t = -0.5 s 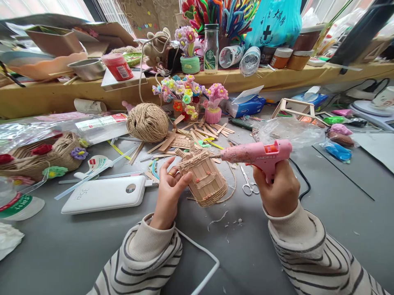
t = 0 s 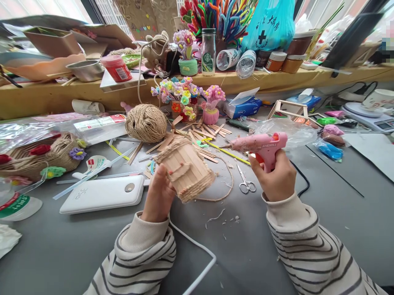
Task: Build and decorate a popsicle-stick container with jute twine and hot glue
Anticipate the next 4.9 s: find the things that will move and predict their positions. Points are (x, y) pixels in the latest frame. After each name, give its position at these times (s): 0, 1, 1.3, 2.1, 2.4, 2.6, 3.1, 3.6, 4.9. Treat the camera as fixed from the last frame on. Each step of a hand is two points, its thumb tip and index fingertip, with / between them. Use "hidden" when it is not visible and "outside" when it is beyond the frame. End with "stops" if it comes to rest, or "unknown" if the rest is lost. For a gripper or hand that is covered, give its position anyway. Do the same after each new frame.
popsicle-stick container with twine trim: (186, 170) (169, 161) (172, 160) (189, 172) (194, 177) (195, 179) (196, 180) stops
pink hot glue gun: (263, 146) (257, 146) (257, 150) (249, 154) stops
short piece of jute twine: (232, 185) (232, 185) (232, 185) (228, 173) (223, 168) (214, 166) (205, 166) (204, 166) (202, 168)
left hand: (164, 163)/(174, 157) (146, 156)/(162, 150) (152, 158)/(161, 152) (175, 164)/(163, 157) (182, 168)/(170, 157) (184, 169)/(171, 157) (186, 173)/(172, 158) stops
right hand: (250, 157)/(263, 156) (253, 152)/(261, 150) (248, 154)/(254, 150) (218, 202)/(216, 206) (233, 175)/(229, 173) (219, 168)/(216, 167) (205, 169)/(206, 170) stops

